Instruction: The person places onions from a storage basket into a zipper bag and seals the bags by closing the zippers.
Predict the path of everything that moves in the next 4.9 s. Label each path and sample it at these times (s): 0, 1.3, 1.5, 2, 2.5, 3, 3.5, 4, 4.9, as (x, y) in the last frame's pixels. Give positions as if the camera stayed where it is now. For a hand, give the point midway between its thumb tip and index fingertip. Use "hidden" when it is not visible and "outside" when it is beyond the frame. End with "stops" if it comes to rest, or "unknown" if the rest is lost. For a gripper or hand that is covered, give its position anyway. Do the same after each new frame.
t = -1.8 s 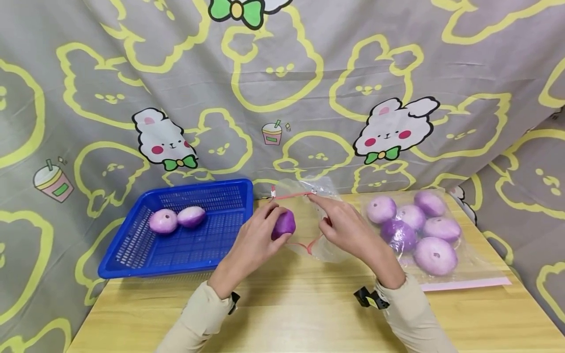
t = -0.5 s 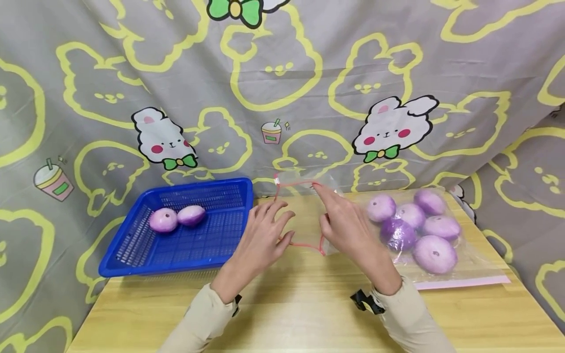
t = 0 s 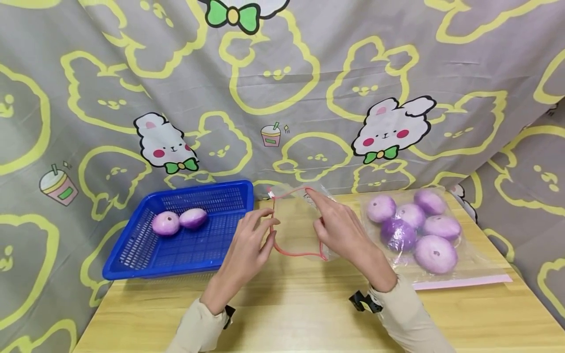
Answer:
purple onion: (193, 219) (193, 219) (193, 219) (194, 216) (193, 217) (197, 224) (200, 229) (199, 229) (207, 222)
left hand: (278, 230) (224, 218) (216, 217) (202, 217) (192, 221) (193, 230) (200, 233) (200, 233) (209, 225)

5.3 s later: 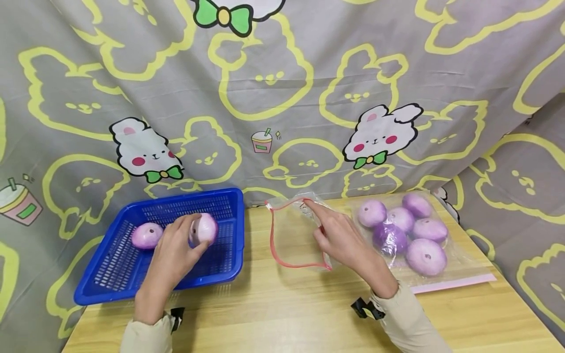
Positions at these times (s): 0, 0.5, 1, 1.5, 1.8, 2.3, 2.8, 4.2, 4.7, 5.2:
purple onion: (204, 229) (215, 226) (228, 226) (252, 233) (266, 237) (284, 239) (291, 242) (316, 241) stops
left hand: (203, 231) (215, 228) (229, 230) (252, 240) (267, 244) (286, 247) (292, 248) (287, 266) (288, 261) (273, 256)

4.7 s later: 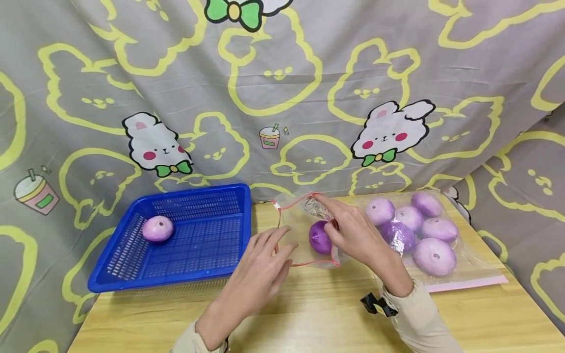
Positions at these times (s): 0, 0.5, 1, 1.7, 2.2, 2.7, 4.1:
left hand: (294, 257) (279, 251) (256, 241) (224, 229) (206, 228) (191, 228) (160, 235)

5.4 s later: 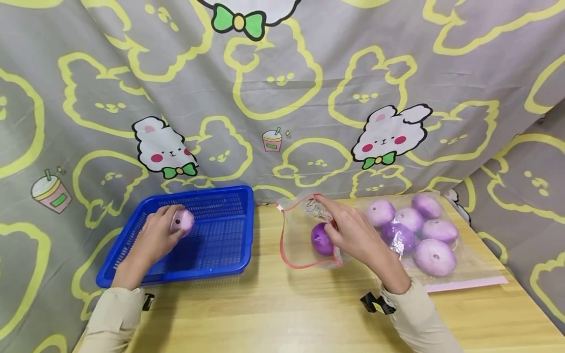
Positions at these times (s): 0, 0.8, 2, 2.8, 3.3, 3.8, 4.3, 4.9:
clear zipper bag with red seal: (311, 230) (313, 230) (315, 231) (314, 237) (316, 242) (322, 249) (316, 241) (309, 219)
purple onion: (324, 238) (324, 238) (324, 238) (324, 238) (324, 238) (333, 254) (328, 243) (328, 231)
purple onion: (182, 222) (222, 218) (295, 236) (304, 238) (311, 260) (317, 269) (317, 254) (315, 224)
left hand: (182, 220) (223, 219) (293, 244) (303, 245) (284, 234) (292, 240) (280, 222) (263, 209)
right hand: (323, 209) (325, 209) (325, 211) (318, 217) (322, 213) (328, 215) (349, 265) (355, 226)

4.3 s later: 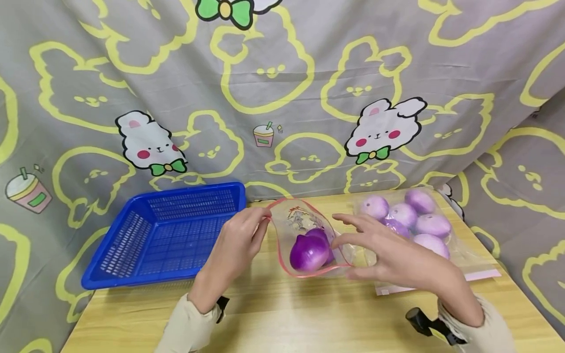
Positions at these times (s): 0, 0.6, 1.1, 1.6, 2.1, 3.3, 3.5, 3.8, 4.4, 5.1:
clear zipper bag with red seal: (307, 239) (300, 217) (304, 216) (306, 219) (306, 219) (310, 236) stops
purple onion: (319, 242) (319, 230) (315, 227) (319, 229) (320, 231) hidden hidden hidden hidden hidden
purple onion: (308, 253) (306, 222) (286, 214) (294, 215) (298, 216) (298, 242) (299, 241) (300, 237) (300, 236) (298, 233)
left hand: (270, 220) (252, 207) (253, 205) (252, 200) (248, 207) (265, 219) (265, 220) (264, 220) (276, 222) (266, 223)
right hand: (340, 264) (347, 224) (348, 186) (358, 180) (361, 176) (273, 218) (278, 217) (281, 215) (286, 218) (304, 212)

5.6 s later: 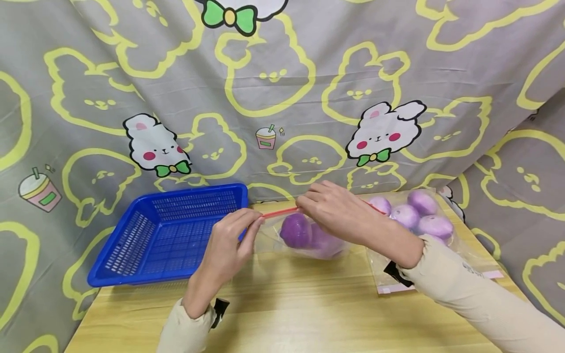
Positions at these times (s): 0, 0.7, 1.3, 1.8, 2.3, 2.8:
purple onion: (297, 230) (293, 228) (291, 229) (288, 229) stops
left hand: (263, 222) (256, 219) (253, 218) (245, 216) (237, 212) (240, 211)
right hand: (303, 213) (315, 207) (329, 203) (340, 198) (355, 194) (355, 188)

